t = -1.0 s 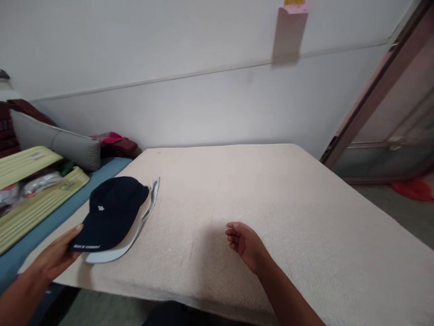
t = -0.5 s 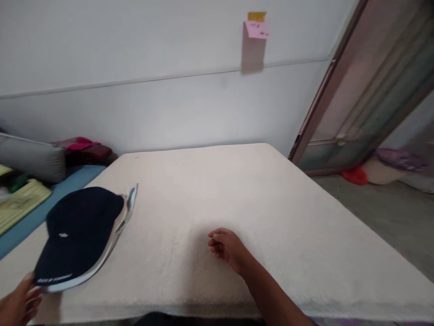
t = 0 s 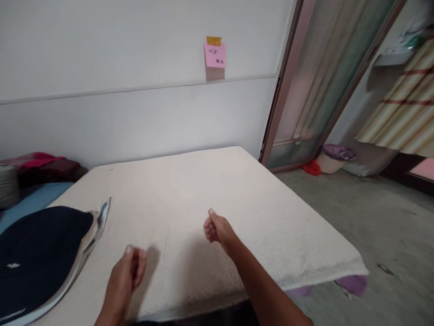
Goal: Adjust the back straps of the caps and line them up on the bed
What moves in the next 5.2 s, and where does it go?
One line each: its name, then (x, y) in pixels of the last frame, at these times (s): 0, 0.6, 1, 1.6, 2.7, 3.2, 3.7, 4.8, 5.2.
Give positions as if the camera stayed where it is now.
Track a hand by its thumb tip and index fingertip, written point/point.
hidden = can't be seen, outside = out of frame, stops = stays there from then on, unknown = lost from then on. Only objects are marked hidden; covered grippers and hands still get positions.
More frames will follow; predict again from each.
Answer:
navy baseball cap: (37, 254) (37, 254) (37, 254) (37, 254) (37, 254) (36, 252) hidden (194, 269) (194, 278)
right hand: (210, 211)/(207, 227) (263, 185)/(237, 207) (260, 184)/(234, 208) (238, 187)/(222, 210) (185, 246)/(181, 252) (186, 249)/(184, 254) (185, 249)/(182, 254) (216, 240)/(207, 237) (217, 234)/(211, 226)

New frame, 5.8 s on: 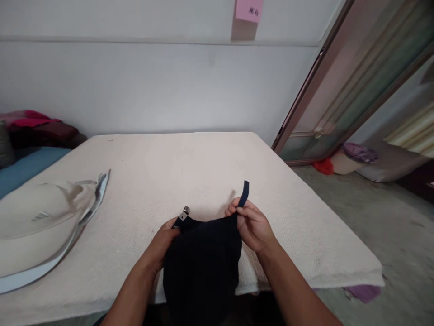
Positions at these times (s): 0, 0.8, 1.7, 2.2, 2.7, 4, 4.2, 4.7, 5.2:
navy baseball cap: (202, 267) (208, 277) (207, 287) (210, 289) (213, 290) (214, 292) stops
left hand: (185, 235)/(188, 226) (196, 226)/(199, 232) (200, 232)/(200, 238) (204, 239)/(203, 243) (206, 237)/(206, 243) (209, 239)/(209, 238) (209, 240)/(208, 241) (210, 241)/(210, 243) (210, 240)/(215, 241)
right hand: (238, 207)/(237, 203) (233, 205)/(228, 215) (214, 241)/(216, 254) (216, 239)/(213, 244) (214, 235)/(214, 242) (214, 232)/(218, 238) (213, 235)/(219, 240) (213, 237)/(216, 237) (212, 236)/(214, 238)

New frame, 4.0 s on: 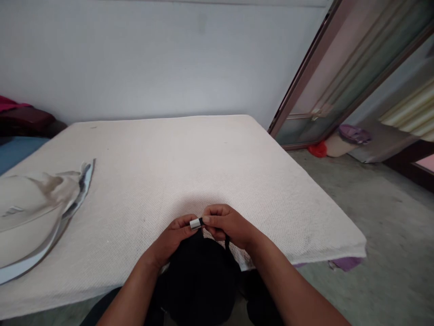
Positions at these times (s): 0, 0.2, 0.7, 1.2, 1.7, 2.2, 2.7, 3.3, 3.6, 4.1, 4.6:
right hand: (203, 219)/(209, 225) (203, 221)/(209, 226) (203, 224)/(206, 223) (202, 223)/(204, 224) (202, 214)/(195, 216) (206, 223)/(208, 229) (202, 222)/(205, 227) (204, 219)/(209, 228) (210, 224)/(209, 233) (207, 221)/(209, 231) (206, 222)/(207, 230)

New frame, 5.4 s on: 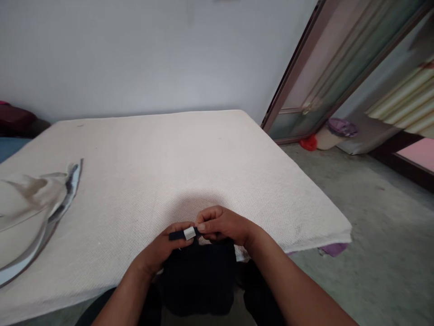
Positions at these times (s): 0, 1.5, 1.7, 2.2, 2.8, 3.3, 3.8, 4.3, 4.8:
navy baseball cap: (199, 276) (199, 277) (199, 277) (199, 275) (200, 276) (199, 275) (198, 269) (202, 265) (196, 266)
left hand: (192, 237)/(195, 226) (193, 227)/(194, 238) (193, 226)/(189, 235) (194, 229)/(191, 232) (189, 225)/(196, 230) (194, 231)/(198, 239) (187, 221)/(188, 230) (180, 211)/(189, 220) (177, 215)/(179, 221)
right hand: (198, 226)/(202, 231) (197, 232)/(199, 232) (197, 232)/(201, 233) (196, 229)/(197, 228) (194, 232)/(193, 227) (194, 235)/(194, 231) (203, 214)/(200, 217) (208, 204)/(205, 202) (201, 204)/(198, 204)

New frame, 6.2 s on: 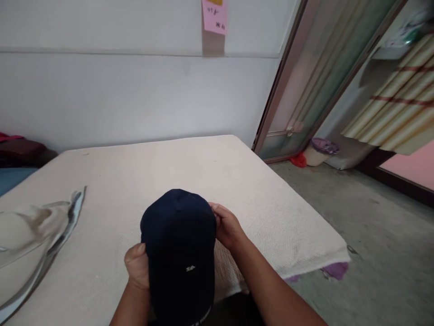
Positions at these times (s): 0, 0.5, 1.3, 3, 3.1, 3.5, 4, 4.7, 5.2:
navy baseball cap: (180, 252) (158, 235) (231, 165) (242, 160) stops
beige baseball cap: (22, 247) (22, 247) (22, 247) (22, 247) (22, 247) outside outside (172, 224) (168, 259)
left hand: (149, 249)/(153, 240) (125, 226)/(123, 215) (176, 212)/(192, 206) outside outside outside (29, 256)/(29, 275) (177, 268)/(178, 276) (124, 248)/(139, 242)
right hand: (211, 207)/(209, 207) (202, 240)/(189, 237) (247, 184)/(247, 177) (192, 223)/(191, 222) (190, 223)/(190, 221) (189, 222)/(188, 221) (187, 220)/(186, 220) (199, 197)/(188, 201) (191, 223)/(184, 221)

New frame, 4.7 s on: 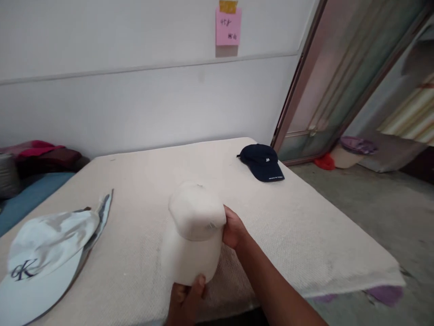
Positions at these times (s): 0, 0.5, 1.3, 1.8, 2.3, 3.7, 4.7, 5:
beige baseball cap: (193, 228) (194, 263) (203, 315) (206, 325) (205, 320) (206, 321) (204, 316) (205, 316)
left hand: (199, 273)/(199, 282) (149, 249)/(163, 244) (178, 299)/(186, 280) (189, 284)/(198, 267) (187, 265)/(194, 267) (188, 258)/(192, 264) (192, 256)/(195, 258) (192, 256)/(196, 258)
right hand: (218, 202)/(208, 206) (213, 229)/(205, 226) (218, 253)/(212, 254) (219, 254)/(215, 261) (221, 226)/(212, 230) (219, 231)/(214, 237) (208, 250)/(212, 257) (210, 252)/(213, 260)

